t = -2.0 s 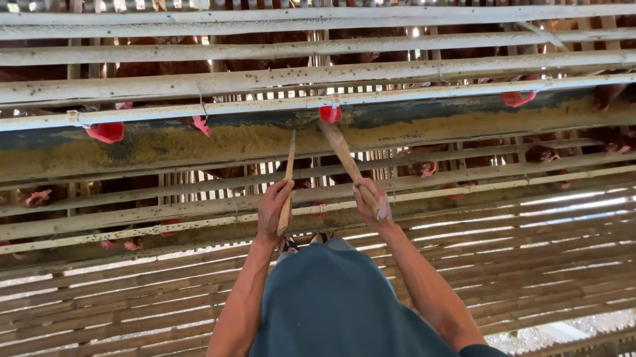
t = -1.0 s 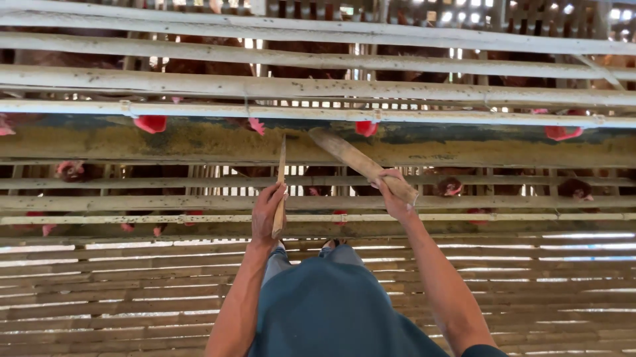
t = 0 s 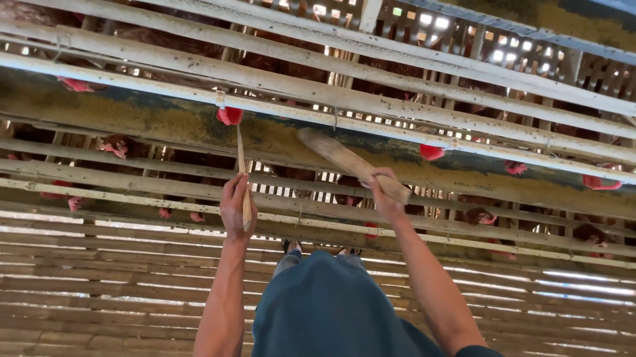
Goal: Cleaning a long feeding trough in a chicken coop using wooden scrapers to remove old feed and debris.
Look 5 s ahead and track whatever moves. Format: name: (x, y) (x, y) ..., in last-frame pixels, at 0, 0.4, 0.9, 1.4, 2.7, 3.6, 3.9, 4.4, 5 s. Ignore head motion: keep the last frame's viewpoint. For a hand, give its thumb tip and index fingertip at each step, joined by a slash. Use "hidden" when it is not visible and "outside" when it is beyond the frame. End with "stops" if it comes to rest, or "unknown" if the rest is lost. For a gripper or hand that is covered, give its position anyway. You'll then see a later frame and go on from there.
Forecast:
narrow wooden scraper: (243, 178) (236, 176) (228, 179) (271, 184) (239, 182) (220, 179) (223, 176) (243, 179) (268, 187)
wide wooden scraper: (354, 165) (310, 152) (281, 154) (362, 170) (294, 143) (284, 150) (277, 151) (290, 158) (324, 178)
left hand: (248, 186)/(250, 177) (241, 186)/(242, 177) (236, 189)/(235, 181) (275, 198)/(276, 189) (246, 191)/(247, 183) (226, 186)/(226, 178) (228, 184)/(230, 176) (250, 192)/(250, 183) (271, 201)/(273, 193)
right hand: (367, 175)/(367, 174) (320, 166)/(319, 173) (289, 167)/(288, 174) (373, 183)/(375, 177) (307, 154)/(306, 154) (296, 161)/(293, 170) (281, 165)/(282, 167) (298, 179)/(299, 181) (329, 203)/(329, 201)

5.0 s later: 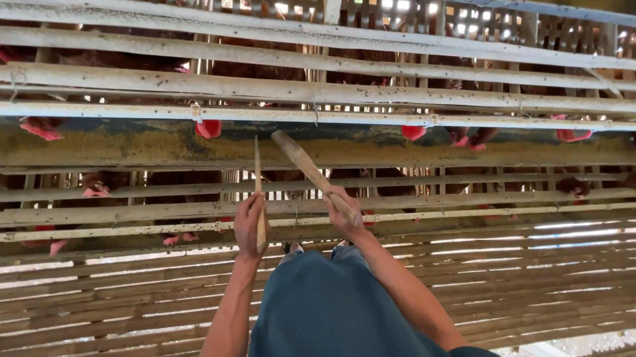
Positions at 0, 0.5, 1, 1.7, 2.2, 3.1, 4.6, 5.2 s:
narrow wooden scraper: (259, 192) (298, 191) (306, 191) (265, 192) (269, 191) (334, 189) (386, 186) (401, 187)
wide wooden scraper: (314, 174) (369, 182) (391, 183) (347, 174) (310, 170) (397, 176) (424, 178) (441, 181)
left hand: (265, 206)/(266, 198) (303, 211)/(303, 196) (307, 210)/(313, 198) (271, 203)/(270, 196) (276, 201)/(276, 195) (336, 203)/(338, 195) (388, 197)/(390, 188) (402, 198)/(405, 191)
right hand: (323, 198)/(323, 196) (367, 204)/(367, 206) (391, 204)/(392, 203) (352, 196)/(354, 197) (317, 190)/(315, 188) (398, 198)/(396, 201) (426, 202)/(426, 201) (442, 202)/(443, 206)

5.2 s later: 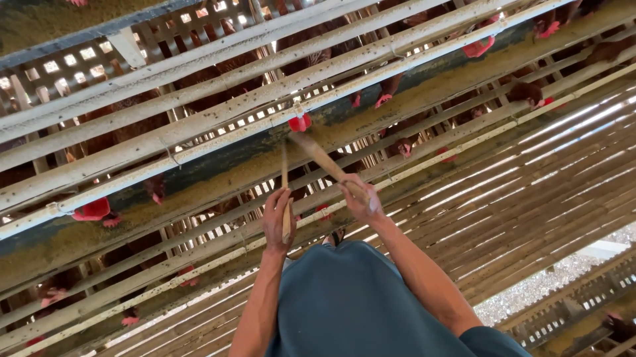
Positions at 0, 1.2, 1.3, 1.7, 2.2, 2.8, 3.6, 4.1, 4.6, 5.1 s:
narrow wooden scraper: (285, 189) (264, 207) (259, 209) (249, 212) (242, 213) (218, 217) (162, 247) (129, 279) stops
wide wooden scraper: (329, 165) (332, 168) (327, 169) (330, 166) (309, 176) (280, 181) (225, 200) (194, 201) (189, 202) (178, 202)
left hand: (291, 200)/(291, 191) (268, 217)/(269, 208) (262, 219)/(265, 208) (253, 222)/(255, 213) (246, 221)/(247, 211) (222, 228)/(225, 218) (170, 253)/(169, 245) (138, 285)/(136, 277) stops
right hand: (338, 185)/(341, 188) (355, 195)/(343, 185) (332, 189)/(329, 186) (332, 188)/(330, 187) (313, 199)/(311, 199) (284, 206)/(282, 205) (245, 211)/(244, 213) (208, 208)/(212, 214) (204, 209)/(201, 208) (193, 206)/(198, 212)

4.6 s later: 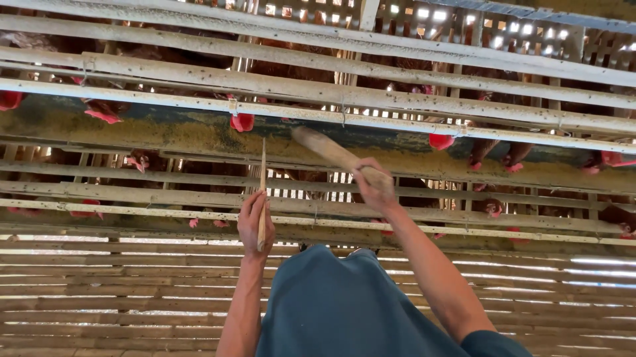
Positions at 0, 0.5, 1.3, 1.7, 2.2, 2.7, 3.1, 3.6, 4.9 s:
narrow wooden scraper: (262, 193) (260, 192) (258, 191) (310, 194) (320, 202) (325, 204) (339, 208) (380, 210) (397, 209)
wide wooden scraper: (343, 158) (323, 153) (330, 162) (384, 199) (383, 188) (419, 192) (443, 194) (439, 191) (476, 195)
left hand: (268, 202)/(268, 195) (264, 201)/(264, 194) (262, 200)/(264, 193) (311, 204)/(315, 198) (321, 215)/(323, 207) (325, 217)/(328, 208) (342, 221)/(343, 211) (384, 220)/(383, 211) (398, 221)/(400, 213)
right hand: (350, 171)/(351, 168) (333, 162)/(334, 170) (340, 173)/(339, 176) (389, 222)/(389, 224) (383, 211)/(382, 214) (417, 210)/(417, 211) (442, 208)/(441, 208) (439, 211)/(439, 210) (469, 211)/(469, 211)

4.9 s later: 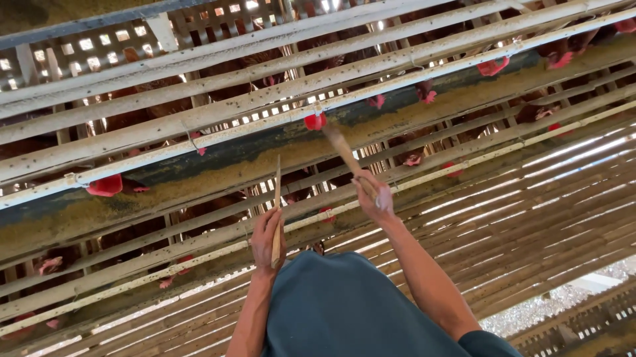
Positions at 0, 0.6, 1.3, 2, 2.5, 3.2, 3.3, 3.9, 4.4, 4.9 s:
narrow wooden scraper: (277, 209) (304, 202) (361, 169) (342, 178) (251, 212) (127, 247) (120, 250) (100, 258) (53, 270) outside
wide wooden scraper: (351, 162) (367, 160) (386, 174) (364, 184) (259, 196) (146, 234) (137, 234) (149, 213) (104, 222) (54, 235)
left hand: (281, 220)/(282, 212) (310, 207)/(309, 201) (371, 181)/(374, 176) (351, 185)/(360, 165) (259, 227)/(262, 222) (144, 255)/(139, 248) (135, 255)/(131, 249) (115, 262)/(109, 253) (68, 275)/(65, 265) outside
right hand: (351, 179)/(352, 179) (367, 176)/(370, 181) (394, 196)/(402, 195) (371, 204)/(376, 202) (275, 240)/(272, 228) (164, 262)/(163, 261) (157, 258)/(157, 260) (171, 222)/(170, 219) (123, 229)/(126, 228) (71, 240)/(71, 239)

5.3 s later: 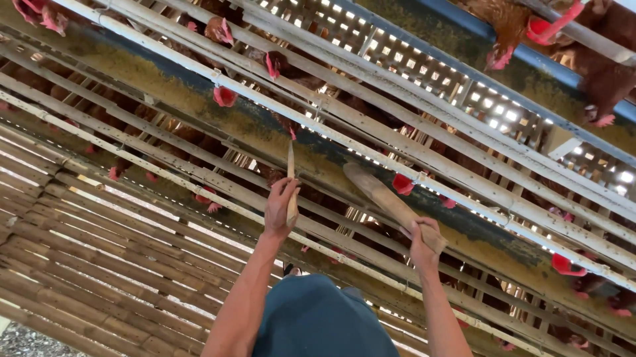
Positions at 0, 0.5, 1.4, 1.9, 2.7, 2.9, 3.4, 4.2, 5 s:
narrow wooden scraper: (291, 182) (298, 184) (265, 170) (268, 165) (285, 177) (318, 198) (317, 195) (322, 209) (310, 198)
wide wooden scraper: (395, 206) (372, 196) (319, 167) (311, 165) (333, 181) (371, 205) (359, 201) (454, 245) (371, 197)
left hand: (297, 189)/(299, 182) (307, 195)/(309, 190) (274, 176)/(274, 169) (277, 173)/(276, 168) (289, 187)/(293, 182) (319, 208)/(325, 205) (319, 205)/(322, 200) (322, 216)/(327, 212) (312, 206)/(316, 199)
right hand: (417, 222)/(416, 220) (389, 208)/(388, 207) (331, 182)/(332, 182) (320, 183)/(320, 178) (333, 198)/(332, 195) (369, 222)/(372, 218) (355, 224)/(358, 220) (472, 264)/(476, 261) (382, 214)/(383, 213)

